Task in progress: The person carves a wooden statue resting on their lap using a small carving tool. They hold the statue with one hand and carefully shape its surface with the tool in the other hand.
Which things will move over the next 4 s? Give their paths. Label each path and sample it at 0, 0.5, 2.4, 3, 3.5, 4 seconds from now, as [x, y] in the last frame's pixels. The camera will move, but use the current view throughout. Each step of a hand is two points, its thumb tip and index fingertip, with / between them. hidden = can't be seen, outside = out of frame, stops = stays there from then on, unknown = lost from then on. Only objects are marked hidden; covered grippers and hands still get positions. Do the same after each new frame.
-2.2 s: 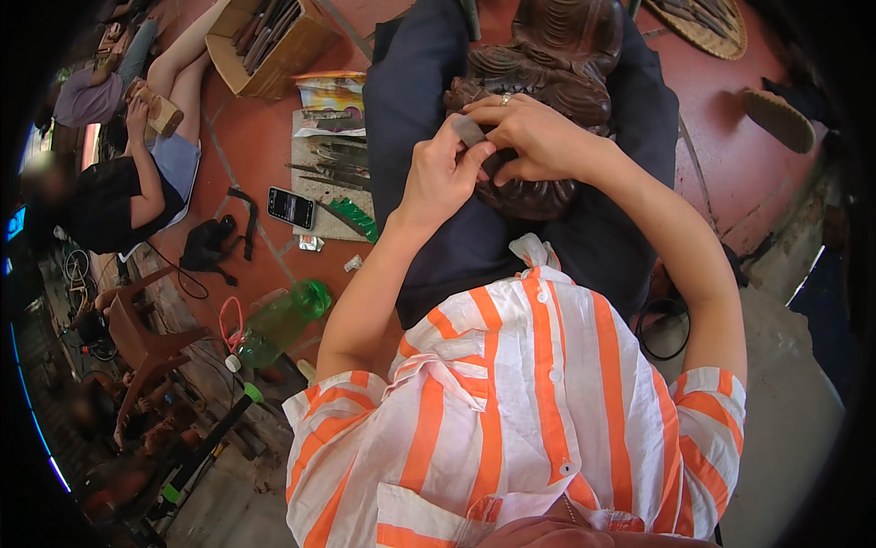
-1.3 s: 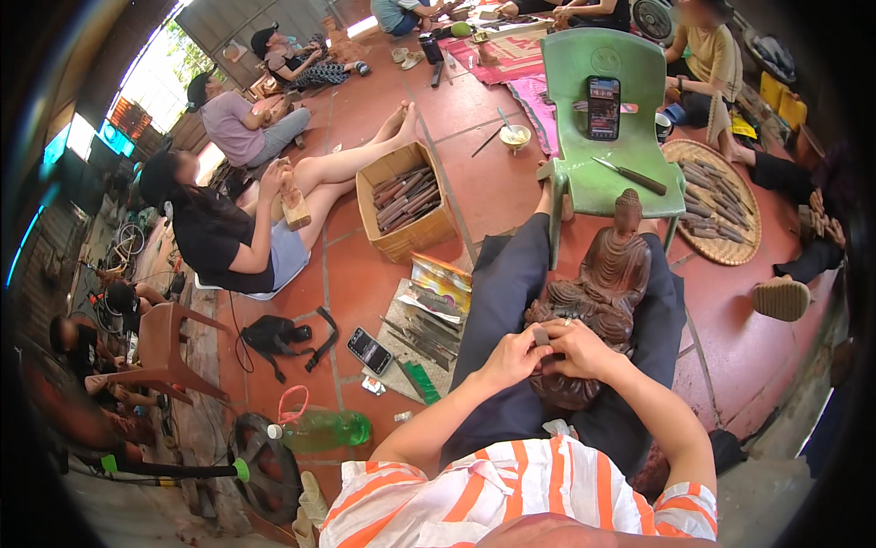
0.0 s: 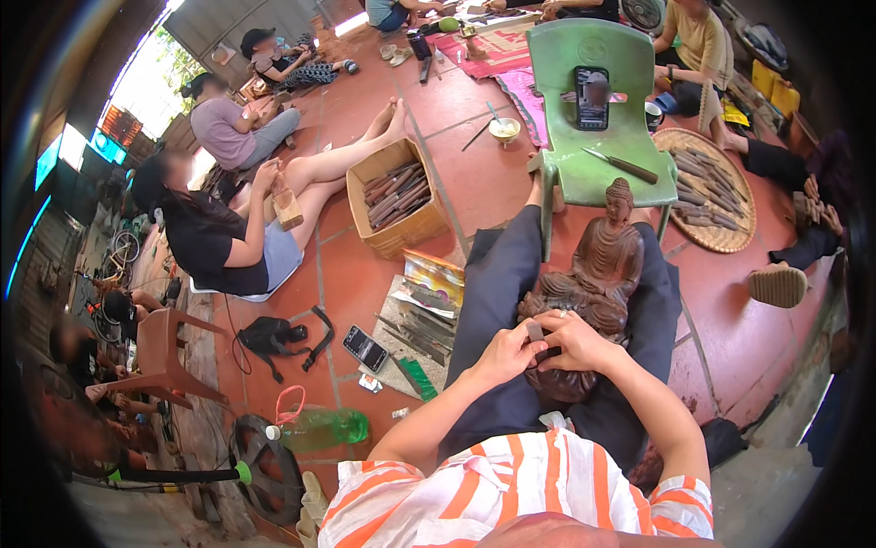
left hand: [544, 340]/[536, 338] [543, 328]/[536, 321] stops

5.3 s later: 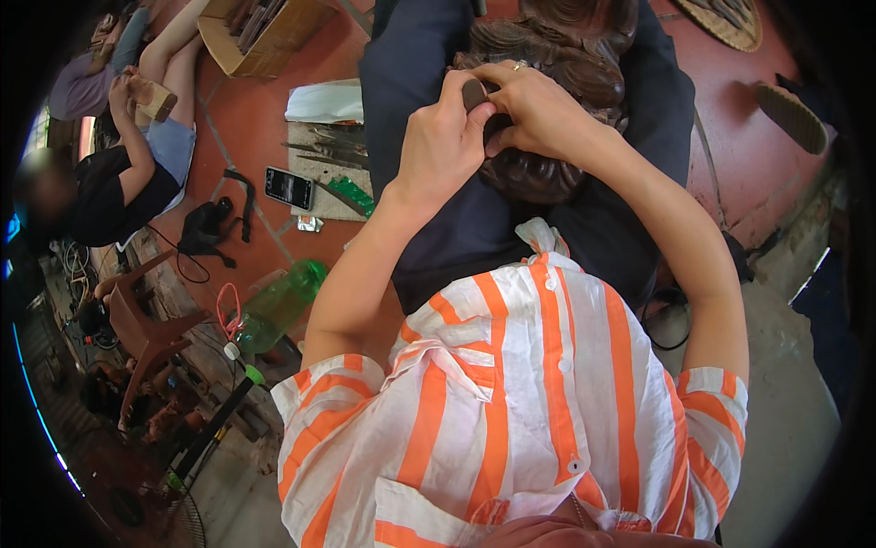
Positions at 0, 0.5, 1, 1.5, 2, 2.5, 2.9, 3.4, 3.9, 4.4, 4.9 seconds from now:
left hand: [488, 102]/[475, 91] [488, 107]/[477, 99] [490, 110]/[473, 90] [497, 105]/[481, 86] stops
right hand: [496, 146]/[476, 110] [506, 155]/[474, 115] [498, 145]/[482, 114] [502, 154]/[485, 116] [493, 148]/[499, 121] stops

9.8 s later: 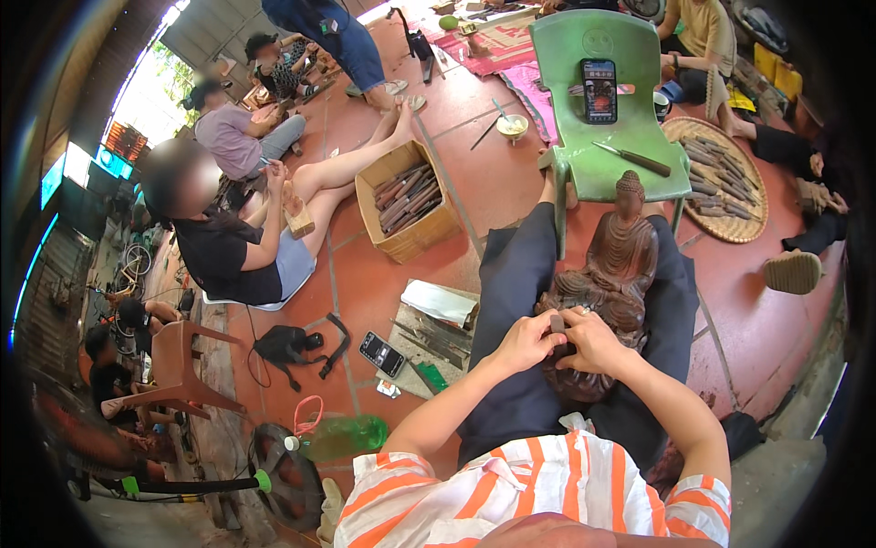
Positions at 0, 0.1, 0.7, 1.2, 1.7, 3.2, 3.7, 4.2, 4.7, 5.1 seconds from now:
flat metal carving tool: [557, 325] [560, 324] [559, 327] [557, 325] [571, 331] [588, 408] [589, 405] [613, 387] [564, 337] [569, 326]
dark wooden Buddha statue: [606, 285] [610, 283] [608, 287] [606, 286] [607, 287] [610, 302] [608, 302] [602, 305] [587, 307] [598, 304]
left hand: [564, 336]/[557, 330] [565, 332]/[557, 325] [566, 337]/[559, 330] [566, 337]/[558, 331] [574, 341]/[562, 333] [590, 327]/[579, 301] [593, 329]/[580, 302] [589, 327]/[580, 302] [567, 336]/[566, 324] [573, 328]/[572, 319]
right hand: [563, 364]/[557, 341] [563, 360]/[558, 336] [565, 360]/[558, 338] [566, 360]/[557, 336] [563, 350]/[558, 330] [572, 394]/[578, 390] [576, 396]/[581, 393] [601, 390]/[603, 382] [577, 374]/[581, 358] [578, 375]/[578, 354]

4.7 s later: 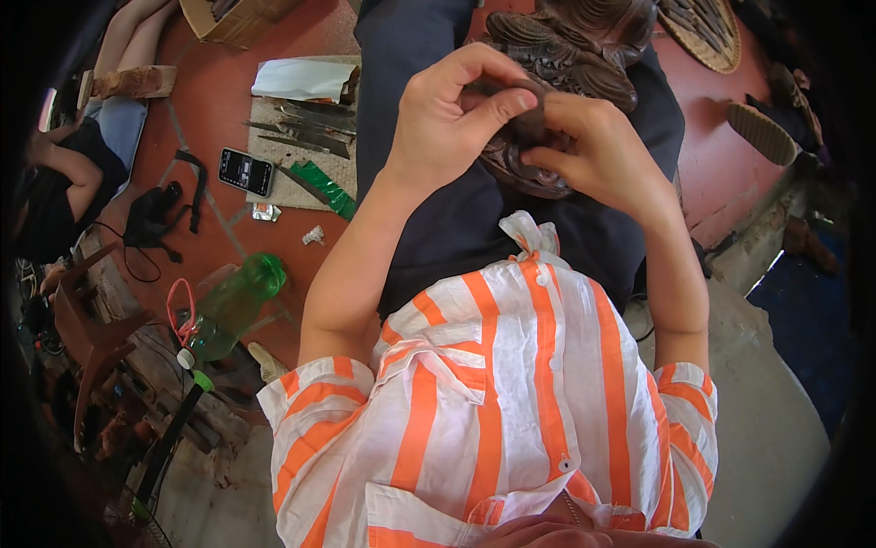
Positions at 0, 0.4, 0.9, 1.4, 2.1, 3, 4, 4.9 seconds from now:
flat metal carving tool: [517, 104] [525, 88] [515, 94] [512, 102] [505, 109] [702, 207] [643, 215] [584, 162]
dark wooden Buddha statue: [569, 62] [571, 64] [571, 63] [570, 63] [568, 63] [560, 77] stops
left hand: [532, 103]/[528, 85] [532, 92]/[530, 78] [522, 84]/[524, 79] [519, 87]/[521, 76] [513, 92]/[514, 85] [521, 236]/[491, 159] [472, 167]/[474, 150] [608, 152]/[610, 120]
right hand: [537, 164]/[540, 139] [528, 161]/[528, 131] [517, 144]/[527, 121] [513, 143]/[528, 126] [514, 148]/[524, 133] [672, 208]/[671, 200] [615, 201]/[621, 194] [554, 171]/[562, 151]

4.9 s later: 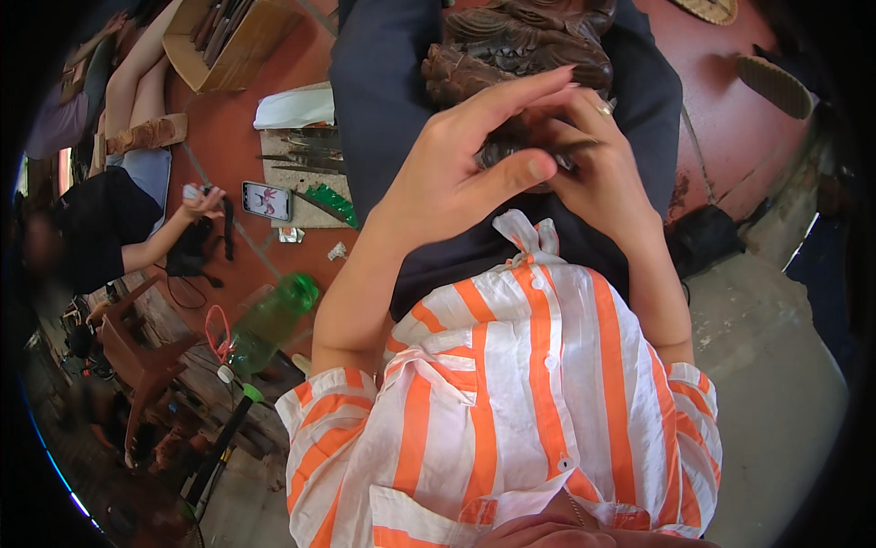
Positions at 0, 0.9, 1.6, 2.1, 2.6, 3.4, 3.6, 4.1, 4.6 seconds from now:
flat metal carving tool: [564, 149] [515, 128] hidden hidden hidden [683, 215] [656, 221] [548, 186] [551, 178]
left hand: [553, 140]/[562, 102] [504, 47]/[511, 95] [522, 50]/[517, 104] [527, 47]/[519, 100] [521, 41]/[518, 94] [471, 142]/[442, 65] [485, 205]/[445, 122] [501, 185]/[460, 127] [511, 184]/[469, 124]
right hand: [534, 165]/[537, 142] [503, 130]/[503, 110] [505, 132]/[512, 112] [508, 136]/[513, 116] [505, 132]/[511, 112] [650, 190]/[633, 205] [607, 203]/[608, 193] [519, 164]/[515, 143] [525, 160]/[519, 143]

